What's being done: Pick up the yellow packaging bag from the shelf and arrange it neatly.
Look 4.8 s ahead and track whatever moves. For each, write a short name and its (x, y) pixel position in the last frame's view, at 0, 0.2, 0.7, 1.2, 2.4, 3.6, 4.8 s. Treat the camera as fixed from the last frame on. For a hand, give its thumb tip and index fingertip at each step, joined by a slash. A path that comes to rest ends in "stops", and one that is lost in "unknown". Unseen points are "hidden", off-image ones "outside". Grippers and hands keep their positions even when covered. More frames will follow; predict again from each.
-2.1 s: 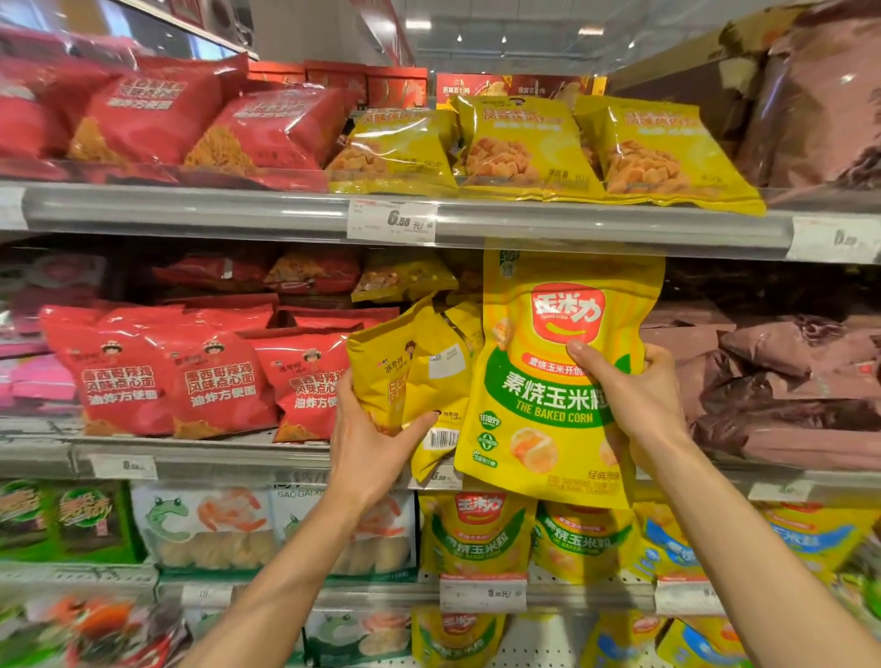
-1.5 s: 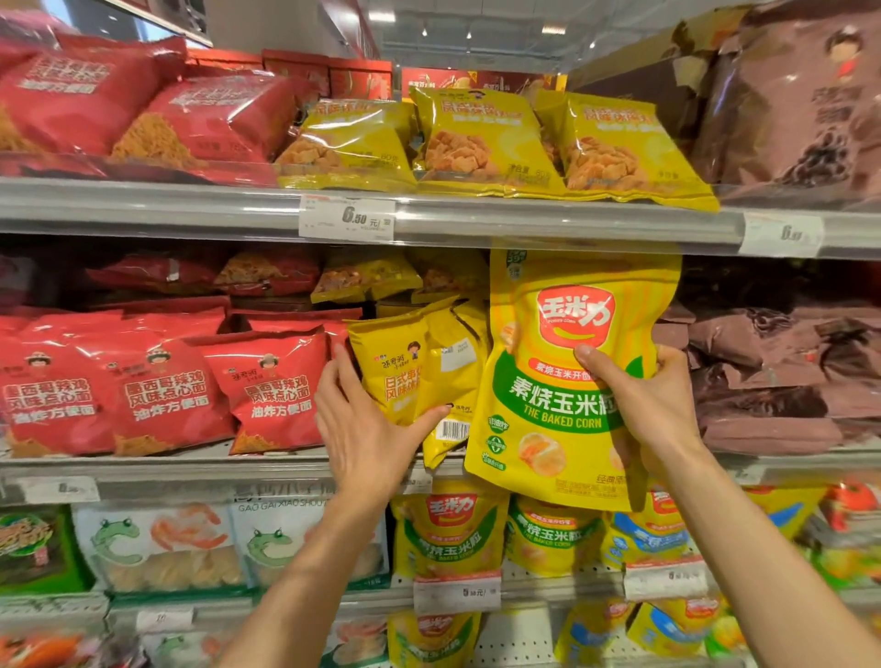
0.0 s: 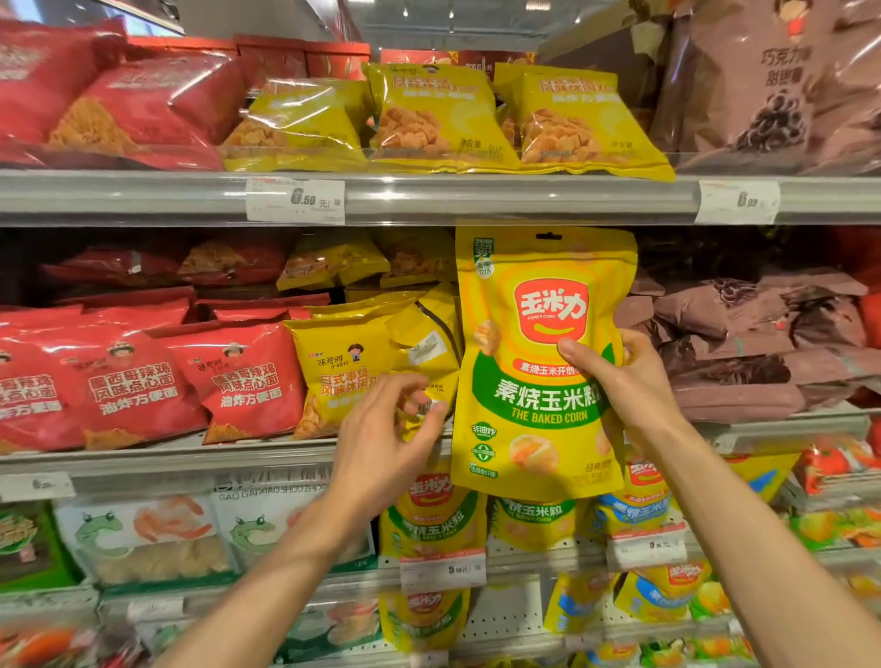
yellow corn bag with green band: (541, 364) (543, 377) (543, 438) (522, 555) (520, 661) (513, 598) (511, 602)
left hand: (444, 403)/(429, 380) (505, 404)/(454, 362) (531, 461)/(504, 435) (512, 597)/(481, 554) outside/(496, 655) (511, 620)/(463, 585) (451, 620)/(398, 612)
right hand: (562, 351)/(588, 332) (559, 368)/(585, 351) (566, 439)/(588, 413) (534, 573)/(571, 540) outside/(545, 636) (521, 622)/(549, 581) (492, 634)/(543, 590)

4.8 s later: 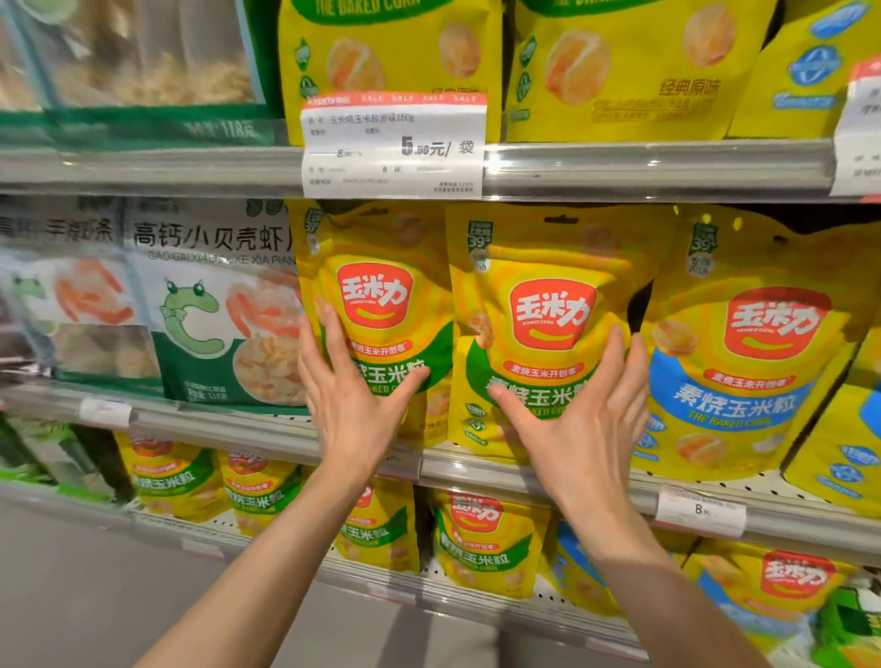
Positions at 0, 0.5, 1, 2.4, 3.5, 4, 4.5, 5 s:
yellow corn bag with blue band: (750, 344) (750, 344) (750, 344) (753, 347) (757, 351) (758, 353) (772, 349) (772, 349)
left hand: (424, 365)/(324, 303) (425, 366)/(326, 300) (425, 381)/(380, 330) (580, 377)/(526, 297) (578, 378)/(527, 298) (567, 386)/(535, 310) (719, 509)/(686, 445) outside/(843, 430)
right hand: (495, 384)/(622, 332) (479, 369)/(613, 321) (508, 372)/(623, 321) (676, 370)/(828, 338) (664, 378)/(839, 354) (663, 381)/(833, 363) (847, 534)/(874, 494) outside

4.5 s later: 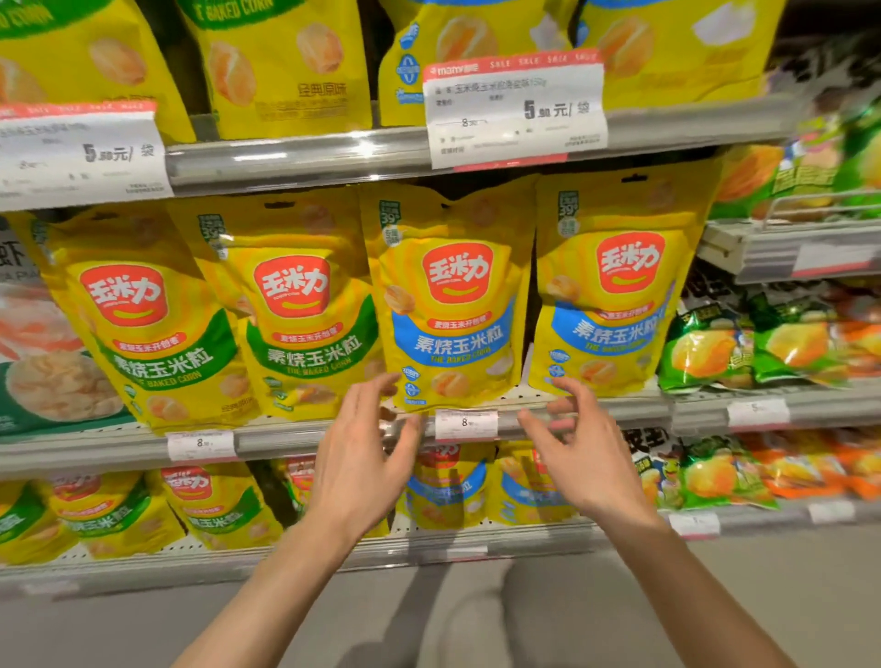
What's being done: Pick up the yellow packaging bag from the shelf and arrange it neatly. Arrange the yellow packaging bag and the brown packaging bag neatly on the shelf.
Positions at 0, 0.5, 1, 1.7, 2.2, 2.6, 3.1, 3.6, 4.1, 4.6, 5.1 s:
yellow corn bag with blue band: (674, 48) (674, 48) (674, 48) (674, 48) (674, 48) (674, 48) (674, 48) (674, 48) (668, 48) (669, 54) (688, 16)
left hand: (419, 416)/(400, 374) (565, 378)/(534, 341) (585, 344)/(544, 297) (565, 368)/(537, 322) (542, 418)/(533, 404) (568, 335)/(557, 329) outside outside outside outside outside
right hand: (519, 414)/(547, 382) (681, 397)/(686, 396) (640, 320)/(659, 303) (631, 329)/(652, 307) (609, 442)/(623, 428) (693, 354)/(696, 385) outside outside outside outside outside

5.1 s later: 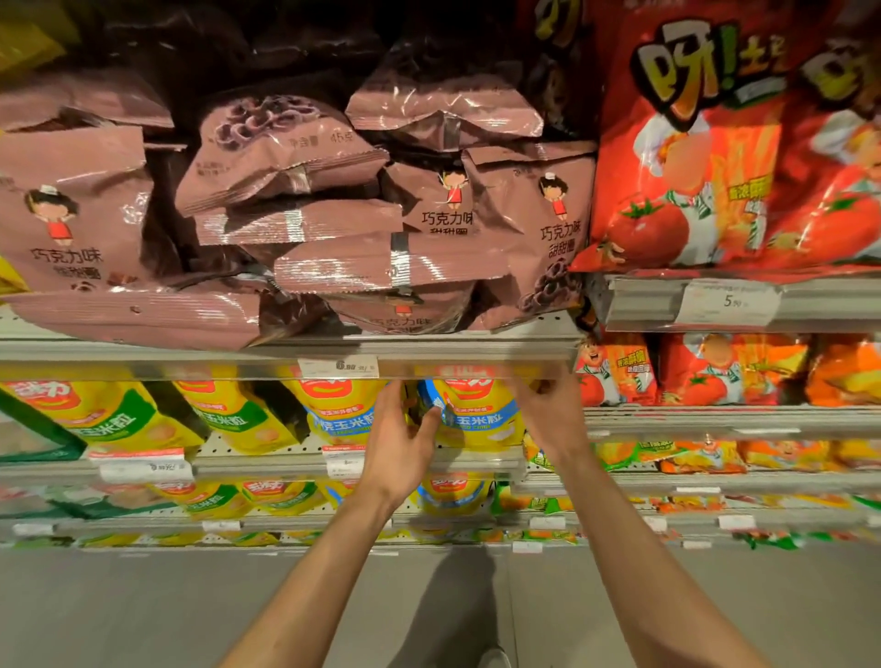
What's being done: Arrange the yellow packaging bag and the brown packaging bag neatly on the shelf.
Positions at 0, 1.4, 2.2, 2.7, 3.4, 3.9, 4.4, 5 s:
yellow corn bag with green band: (231, 409) (231, 409) (231, 409) (231, 409) (231, 409) (245, 396) (235, 398) (232, 402)
left hand: (437, 406)/(427, 380) (348, 437)/(349, 409) (323, 431)/(285, 381) (310, 447)/(290, 386) (200, 455)/(197, 429) (177, 431)/(168, 382) (173, 450)/(162, 398) (181, 448)/(167, 391)
right hand: (499, 367)/(515, 347) (474, 428)/(530, 396) (343, 409)/(396, 389) (352, 408)/(400, 385) (313, 454)/(339, 436) (238, 402)/(245, 410) (265, 399)/(260, 410) (244, 425)/(284, 399)

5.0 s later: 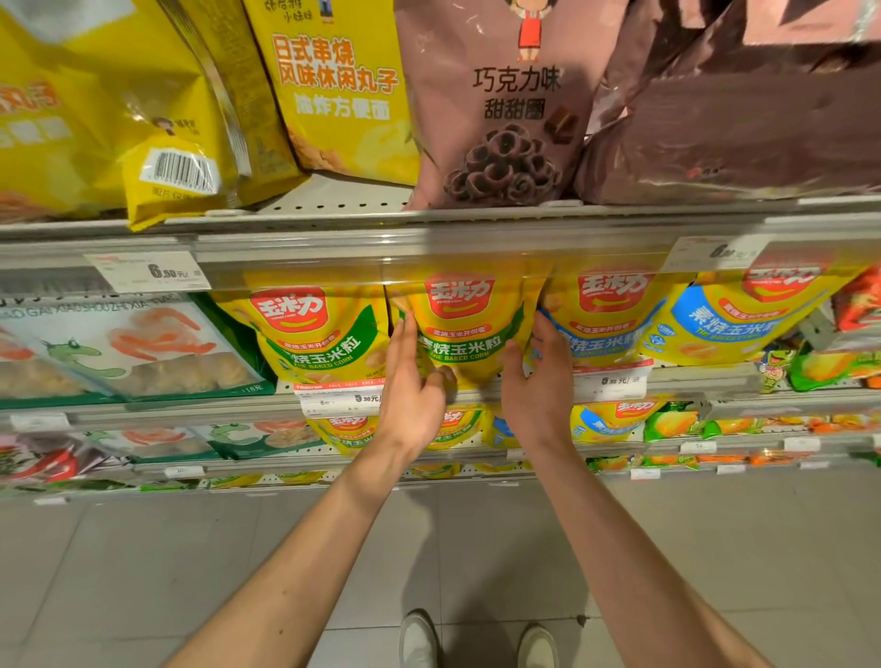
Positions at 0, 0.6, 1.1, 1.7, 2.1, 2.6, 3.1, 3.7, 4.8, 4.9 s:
brown chocolate ring snack bag: (743, 131) (743, 131) (743, 131) (743, 131) (743, 131) (743, 131) (765, 107) (732, 73) (741, 57) (733, 58)
left hand: (437, 370)/(408, 309) (294, 365)/(261, 330) (285, 357)/(244, 305) (311, 417)/(305, 383) (478, 403)/(471, 364) outside outside/(832, 99) (784, 69)/outside outside outside
right hand: (512, 341)/(534, 314) (381, 349)/(395, 324) (363, 342)/(374, 320) (405, 423)/(420, 395) (602, 426)/(593, 396) outside outside outside outside outside

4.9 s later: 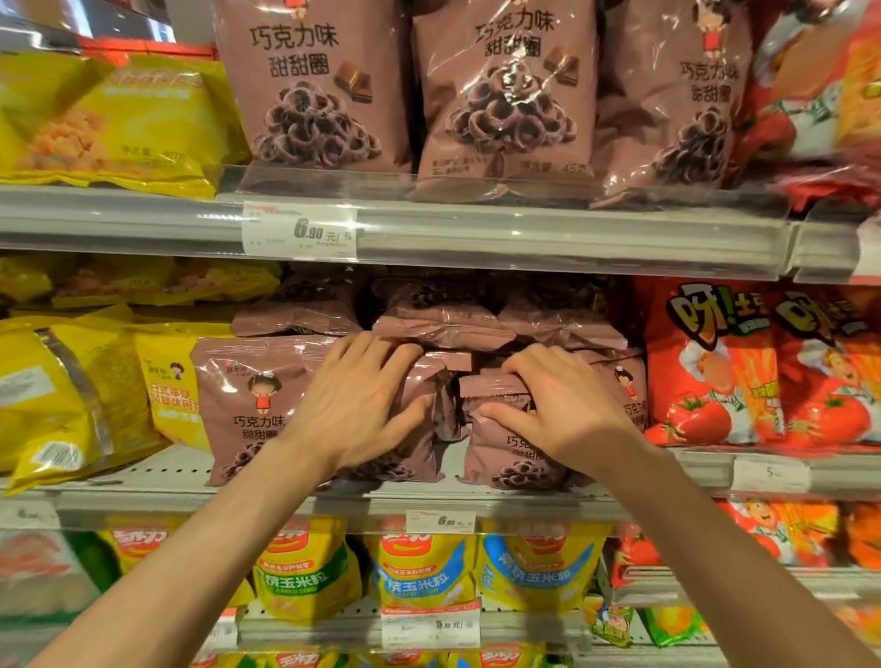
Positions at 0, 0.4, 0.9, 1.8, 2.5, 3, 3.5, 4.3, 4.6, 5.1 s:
brown chocolate ring snack bag: (440, 317) (440, 317) (440, 317) (429, 315) (425, 307) stops
brown chocolate ring snack bag: (560, 317) (560, 317) (560, 317) (560, 317) (563, 313) (540, 311) (538, 320) (543, 317) stops
left hand: (425, 395)/(411, 354) (432, 385)/(414, 351) (439, 401)/(408, 374) (418, 388)/(407, 372) (415, 406)/(407, 370) (462, 392)/(443, 324) (499, 406)/(438, 337) (497, 398)/(440, 334) stops
right hand: (478, 401)/(499, 366) (478, 385)/(493, 351) (505, 398)/(529, 373) (465, 346)/(470, 309) (455, 350)/(474, 310) (532, 318)/(563, 293) (544, 326)/(571, 308) (538, 313)/(582, 289) (552, 309)/(591, 294) (528, 361)/(545, 323)

